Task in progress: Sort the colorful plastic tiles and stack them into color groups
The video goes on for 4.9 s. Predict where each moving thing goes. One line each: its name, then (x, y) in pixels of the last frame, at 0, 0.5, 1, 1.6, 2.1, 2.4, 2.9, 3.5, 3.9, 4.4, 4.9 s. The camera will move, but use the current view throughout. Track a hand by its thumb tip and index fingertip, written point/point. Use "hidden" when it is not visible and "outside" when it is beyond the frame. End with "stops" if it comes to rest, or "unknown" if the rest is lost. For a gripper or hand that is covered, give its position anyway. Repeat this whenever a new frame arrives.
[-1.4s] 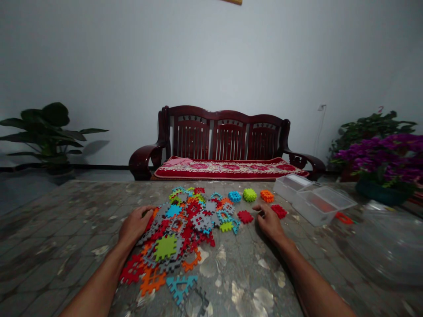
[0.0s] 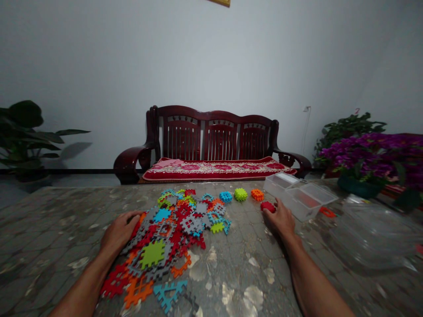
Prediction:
red square tile with cutouts: hidden hidden hidden (191, 208) (223, 201) (241, 215) (240, 213) (268, 204) stops
right hand: (266, 208)/(275, 199) (267, 210)/(276, 202) (247, 210)/(246, 202) (189, 209)/(192, 209) (228, 203)/(227, 203) (249, 217)/(243, 206) (241, 216)/(242, 204) (266, 205)/(276, 200) (266, 208)/(273, 201) (267, 210)/(273, 204) (221, 224)/(218, 214)

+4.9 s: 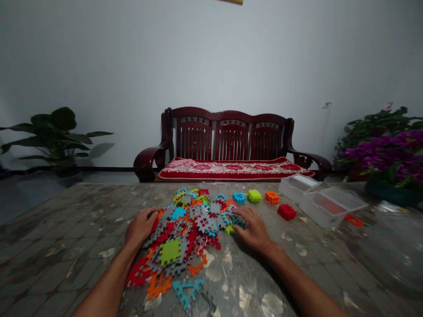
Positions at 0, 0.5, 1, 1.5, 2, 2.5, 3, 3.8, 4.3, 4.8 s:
solid gray square tile: (215, 207) (215, 207) (215, 207) (214, 215) (251, 209) (254, 209) (255, 209) (257, 211) (255, 212) (265, 208)
right hand: (236, 225)/(232, 214) (215, 234)/(208, 219) (211, 236)/(208, 227) (222, 216)/(217, 215) (258, 207)/(253, 205) (254, 215)/(254, 205) (265, 214)/(265, 202) (263, 207)/(260, 203) (253, 217)/(254, 205) (265, 210)/(269, 198)

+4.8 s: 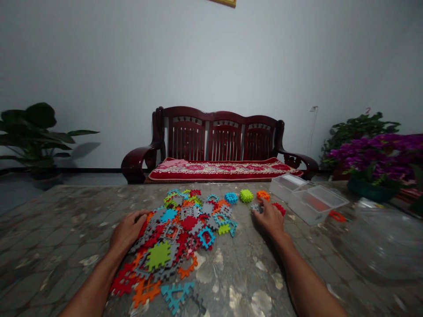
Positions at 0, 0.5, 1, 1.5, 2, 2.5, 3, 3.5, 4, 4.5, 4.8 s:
gray square tile with cutouts: hidden hidden hidden (226, 211) (229, 208) (257, 209) (253, 209) stops
right hand: (256, 210)/(260, 198) (257, 213)/(259, 202) (258, 213)/(261, 206) (233, 216)/(232, 203) (232, 213)/(232, 200) (260, 212)/(263, 205) (255, 214)/(259, 203) (262, 219)/(244, 203) stops

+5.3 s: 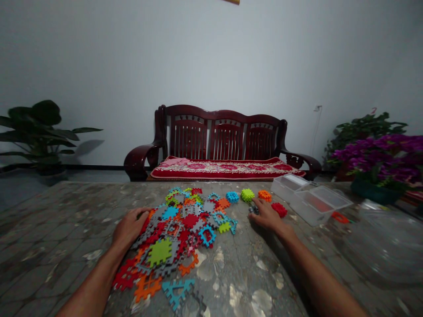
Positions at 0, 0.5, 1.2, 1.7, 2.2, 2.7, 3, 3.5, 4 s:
solid gray square tile: (208, 206) (208, 206) (208, 206) (208, 206) (208, 206) (208, 206) (208, 206) (209, 205) (233, 213)
small gray toothed tile: hidden hidden (214, 220) (215, 220) (213, 221) (214, 223) (212, 223) (198, 226) (198, 226)
right hand: (253, 215)/(251, 200) (237, 217)/(233, 206) (224, 220)/(223, 206) (222, 222)/(221, 210) (216, 231)/(212, 214) (219, 233)/(215, 212) (215, 226)/(213, 211) (212, 211)/(210, 212) (238, 212)/(233, 204)

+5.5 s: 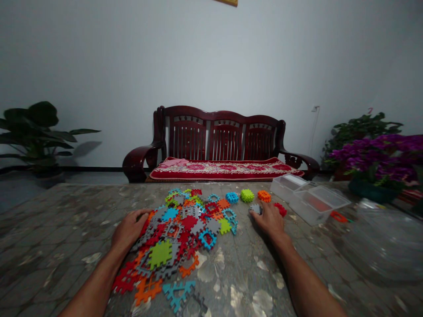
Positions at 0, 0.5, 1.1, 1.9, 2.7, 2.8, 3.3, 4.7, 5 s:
orange square tile with cutouts: hidden hidden (222, 207) (218, 209) (232, 214) (233, 213) (259, 190) (262, 194) (262, 195)
right hand: (252, 211)/(260, 202) (253, 213)/(260, 202) (225, 220)/(220, 218) (215, 214)/(221, 211) (232, 218)/(235, 207) (233, 219)/(235, 207) (257, 195)/(260, 189) (266, 201)/(252, 189) (267, 203)/(253, 189)

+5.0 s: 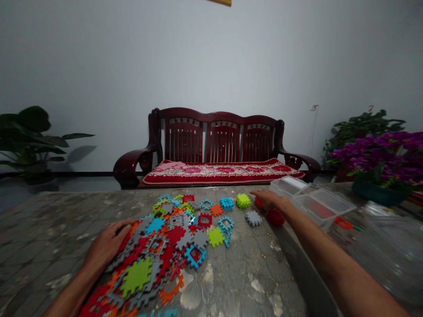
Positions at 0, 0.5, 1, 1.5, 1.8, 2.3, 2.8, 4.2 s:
red square frame tile: (205, 220) (205, 220) (204, 217) (216, 217) (218, 240) (220, 243) (220, 238) (274, 213)
right hand: (264, 209)/(250, 194) (242, 208)/(231, 200) (206, 225)/(198, 213) (219, 219)/(212, 218) (232, 252)/(215, 242) (218, 251)/(212, 239) (225, 243)/(219, 231) (270, 219)/(286, 204)

